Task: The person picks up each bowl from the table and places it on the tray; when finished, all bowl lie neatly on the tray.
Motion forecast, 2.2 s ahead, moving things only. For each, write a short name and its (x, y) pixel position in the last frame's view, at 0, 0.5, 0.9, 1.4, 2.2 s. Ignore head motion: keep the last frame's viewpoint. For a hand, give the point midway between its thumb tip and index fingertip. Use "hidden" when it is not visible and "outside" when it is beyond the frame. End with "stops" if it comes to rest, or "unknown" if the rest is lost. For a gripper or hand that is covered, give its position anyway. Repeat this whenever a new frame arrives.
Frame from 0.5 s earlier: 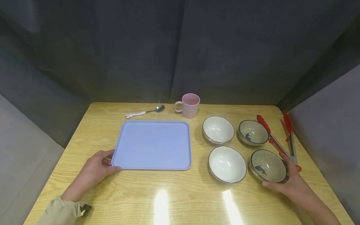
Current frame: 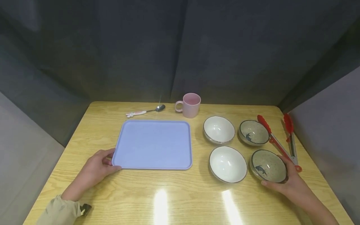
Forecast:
gray bowl with blue fish pattern: (268, 167) (269, 166) (269, 159) (261, 144) (222, 127)
right hand: (275, 165) (275, 164) (275, 159) (266, 145) (229, 127)

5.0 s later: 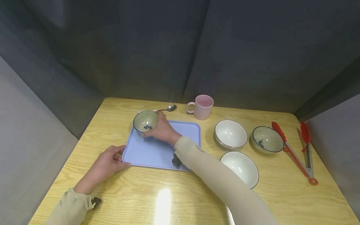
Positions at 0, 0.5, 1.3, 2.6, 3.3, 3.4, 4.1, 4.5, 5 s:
right hand: (156, 123) (157, 122) (168, 122) (226, 125) (264, 132) (268, 131) (278, 138) (273, 139) (273, 140)

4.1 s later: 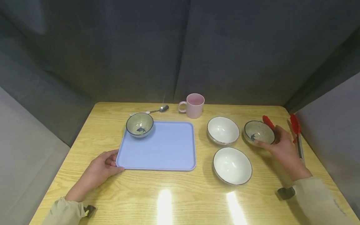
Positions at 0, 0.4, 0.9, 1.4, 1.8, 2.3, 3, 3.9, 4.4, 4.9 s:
gray bowl with blue fish pattern: (259, 134) (259, 134) (259, 134) (259, 134) (259, 134) (259, 131) (256, 128) (247, 122) (234, 120) (218, 120)
right hand: (269, 132) (264, 133) (264, 134) (266, 135) (266, 134) (266, 132) (262, 129) (254, 123) (242, 121) (227, 121)

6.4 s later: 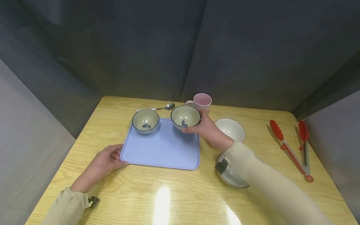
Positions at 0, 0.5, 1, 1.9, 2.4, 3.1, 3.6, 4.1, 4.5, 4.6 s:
gray bowl with blue fish pattern: (186, 118) (177, 119) (176, 123) stops
right hand: (193, 118) (186, 120) (184, 122) (183, 124) (184, 123) (189, 116) (197, 113) (211, 118) (229, 130) (233, 135)

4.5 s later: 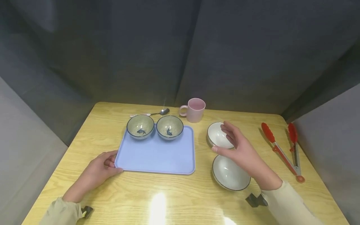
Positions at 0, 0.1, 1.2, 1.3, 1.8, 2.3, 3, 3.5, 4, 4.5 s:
white bowl with dark rim: (231, 172) (231, 172) (231, 172) (231, 172) (231, 172) (231, 171) (231, 171) (231, 171) (228, 170) (219, 166)
right hand: (223, 133) (227, 138) (240, 162) (240, 163) (240, 167) (240, 170) (241, 172) (239, 172) (236, 171) (226, 167)

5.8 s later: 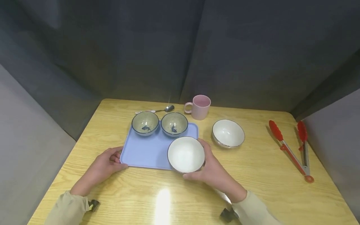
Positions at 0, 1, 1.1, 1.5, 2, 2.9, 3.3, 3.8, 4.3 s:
white bowl with dark rim: (186, 155) (158, 152) (156, 151) (147, 150) (144, 150) stops
right hand: (195, 155) (168, 151) (166, 151) (158, 150) (155, 150) (155, 149) (159, 150) (163, 153) (176, 155)

